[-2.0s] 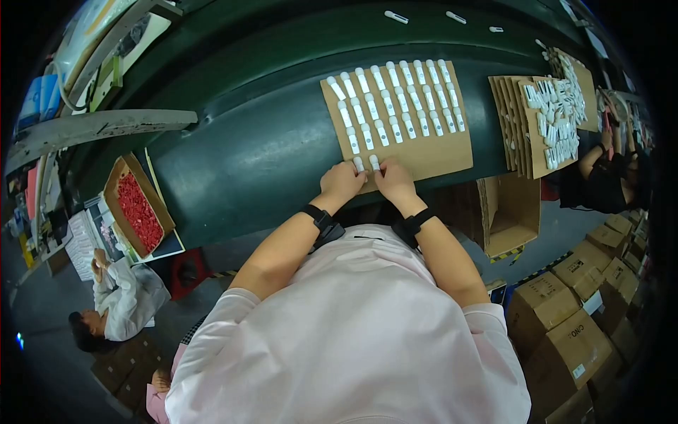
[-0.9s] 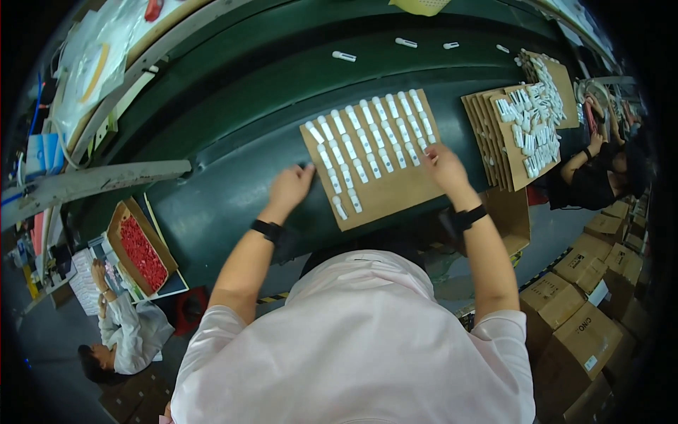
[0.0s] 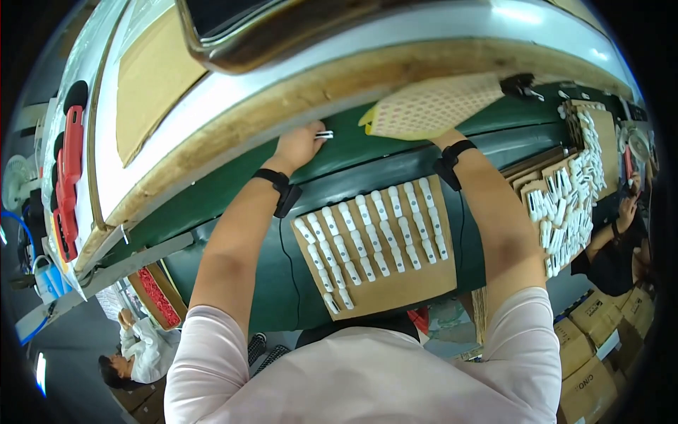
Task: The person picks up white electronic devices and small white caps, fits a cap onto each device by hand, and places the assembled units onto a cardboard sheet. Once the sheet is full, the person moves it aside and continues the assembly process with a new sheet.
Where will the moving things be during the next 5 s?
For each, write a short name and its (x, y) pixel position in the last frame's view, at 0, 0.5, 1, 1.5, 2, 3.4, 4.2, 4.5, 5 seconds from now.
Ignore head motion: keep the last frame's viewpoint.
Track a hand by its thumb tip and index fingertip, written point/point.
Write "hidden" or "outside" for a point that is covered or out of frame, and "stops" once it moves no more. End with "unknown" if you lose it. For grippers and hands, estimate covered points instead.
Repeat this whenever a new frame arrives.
white electronic device: (322, 135) (222, 239) (207, 345) (238, 374) outside (301, 343) (305, 349) (330, 350) (373, 310)
white electronic device: (466, 225) (494, 325) outside outside outside (365, 287) hidden hidden (360, 296)
left hand: (323, 140)/(321, 127) (228, 204)/(232, 197) (217, 288)/(224, 289) (260, 328)/(269, 325) (321, 391)/(327, 385) (310, 330)/(311, 321) (312, 337)/(313, 327) (322, 328)/(326, 322) (329, 301)/(331, 292)
right hand: (413, 111)/(410, 100) (492, 297)/(501, 289) outside outside outside (365, 289)/(372, 285) (327, 339)/(326, 329) (343, 345)/(342, 332) (376, 308)/(380, 300)

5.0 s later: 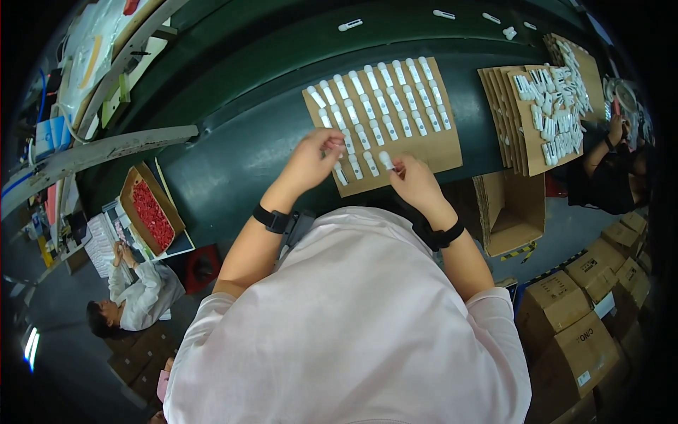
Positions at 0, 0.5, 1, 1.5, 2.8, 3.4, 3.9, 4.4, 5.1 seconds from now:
white electronic device: (350, 24) (350, 24) (329, 19) (324, 44) (340, 172) (406, 170) (405, 168) (401, 155) (400, 153)
left hand: (343, 152)/(345, 143) (285, 75)/(286, 75) (317, 41)/(314, 37) (318, 75)/(319, 67) (341, 167)/(342, 150) (303, 116)/(303, 111) (300, 114)/(301, 112) (295, 124)/(298, 121) (314, 50)/(314, 45)
right hand: (389, 171)/(392, 163) (386, 165)/(393, 162) (406, 176)/(410, 167) (395, 146)/(396, 132) (359, 171)/(359, 156) (406, 164)/(410, 162) (405, 176)/(412, 173) (401, 165)/(405, 161) (415, 168)/(418, 163)

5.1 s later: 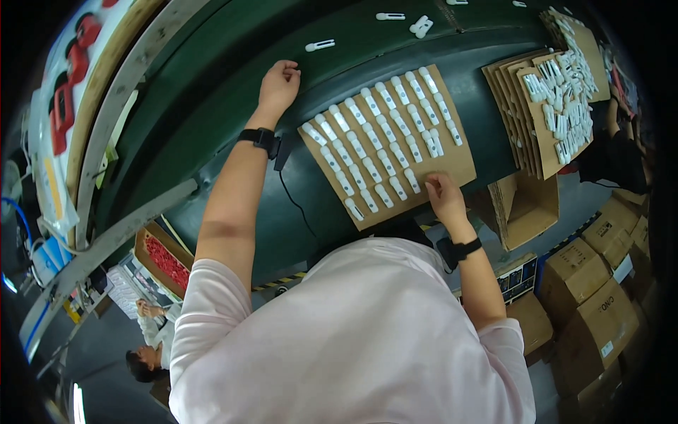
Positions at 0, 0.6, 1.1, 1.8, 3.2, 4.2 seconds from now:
white electronic device: (320, 45) (299, 69) (338, 233) (363, 241) (422, 178) (422, 178)
white electronic device: (390, 16) (390, 16) (390, 16) (390, 16) (308, 41) hidden
bunch of white devices: (421, 26) (421, 26) (421, 26) (421, 26) (421, 26) (317, 38)
left hand: (298, 73)/(296, 66) (292, 76)/(289, 71) (327, 238)/(323, 223) (346, 252)/(343, 237) (299, 59)/(297, 47) (318, 63)/(306, 57)
right hand: (428, 186)/(430, 180) (426, 191)/(426, 182) (344, 236)/(337, 223) (367, 247)/(366, 238) (443, 122)/(444, 110) (371, 24)/(371, 14)

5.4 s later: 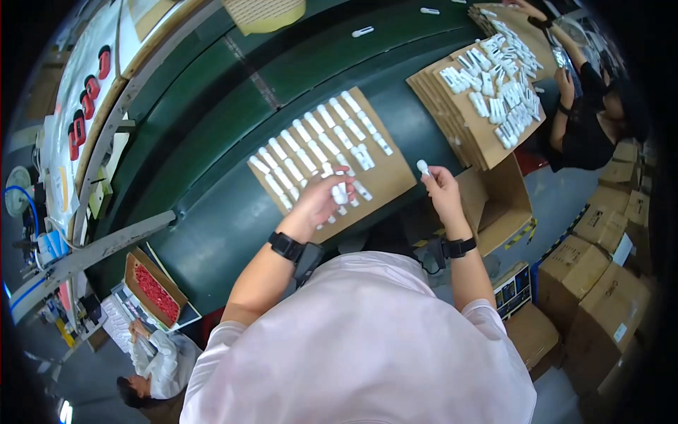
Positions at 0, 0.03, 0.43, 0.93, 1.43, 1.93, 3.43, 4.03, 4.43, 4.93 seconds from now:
bunch of white devices: (339, 189) (350, 187) (423, 127) (422, 119) stops
white electronic device: (425, 170) (428, 168) (472, 176) (449, 194) (386, 260) (354, 231) (374, 180) stops
white electronic device: (362, 32) (362, 32) (362, 32) (362, 32) (362, 32) (362, 32) (299, 62) (313, 154) (303, 246) (294, 263)
left hand: (335, 175)/(338, 168) (349, 174)/(352, 168) (410, 123)/(410, 123) (397, 193)/(393, 178) (368, 249)/(365, 235) (342, 239)/(340, 227) (286, 216)/(284, 216) (333, 184)/(318, 161) (332, 224)/(321, 207) (318, 236)/(307, 215)
right hand: (422, 176)/(423, 171) (426, 175)/(427, 170) (462, 182)/(461, 178) (431, 198)/(427, 183) (391, 243)/(380, 229) (369, 231)/(365, 217) (310, 64)/(305, 56) (359, 161)/(341, 145) (354, 215)/(338, 195) (343, 225)/(330, 210)

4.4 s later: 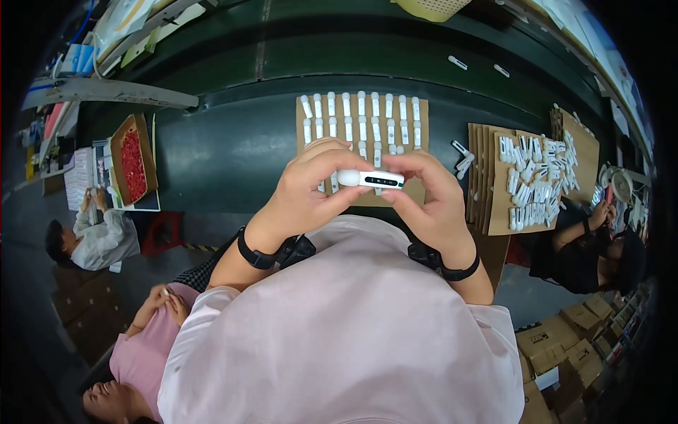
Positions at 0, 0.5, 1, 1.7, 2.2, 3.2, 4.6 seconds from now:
white electronic device: (371, 179) (367, 180) (410, 186) hidden hidden hidden (405, 182)
white electronic device: (458, 63) (458, 63) (458, 63) (458, 63) (409, 52) (347, 187) (412, 183)
left hand: (362, 188)/(366, 168) (343, 191)/(349, 166) (327, 165)/(327, 154) (322, 162)/(320, 155) (323, 181)/(317, 178) (364, 182)/(362, 170) (321, 184)/(321, 167)
right hand: (386, 192)/(386, 167) (370, 195)/(370, 175) (406, 188)/(413, 186) (435, 118)/(440, 115) (410, 57)/(412, 48) (382, 174)/(384, 157) (409, 187)/(415, 182)

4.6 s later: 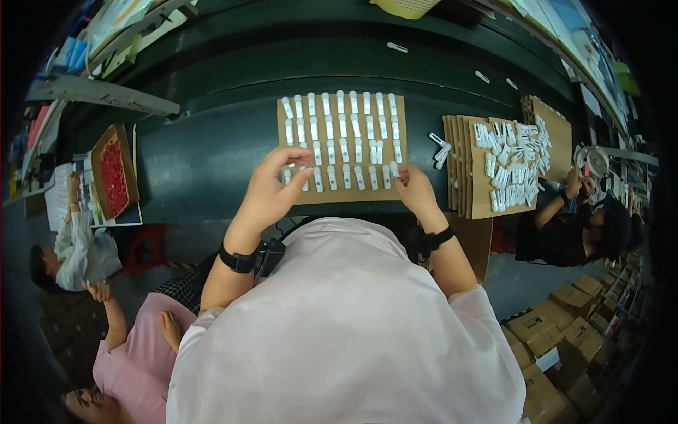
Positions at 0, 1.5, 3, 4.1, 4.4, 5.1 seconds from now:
white electronic device: (395, 171) hidden (413, 185) hidden hidden hidden
brown cardboard sheet: hidden (437, 233) (457, 258) (340, 166) (342, 153) (345, 152)
left hand: (309, 173)/(309, 157) (342, 181)/(346, 177) (370, 225)/(370, 218) (285, 174)/(269, 164) (285, 160)/(271, 148) (290, 156)/(277, 145)
right hand: (392, 179)/(397, 174) (419, 256)/(422, 255) (471, 286)/(469, 284) (396, 173)/(403, 165) (397, 163)/(404, 155) (395, 163)/(405, 155)

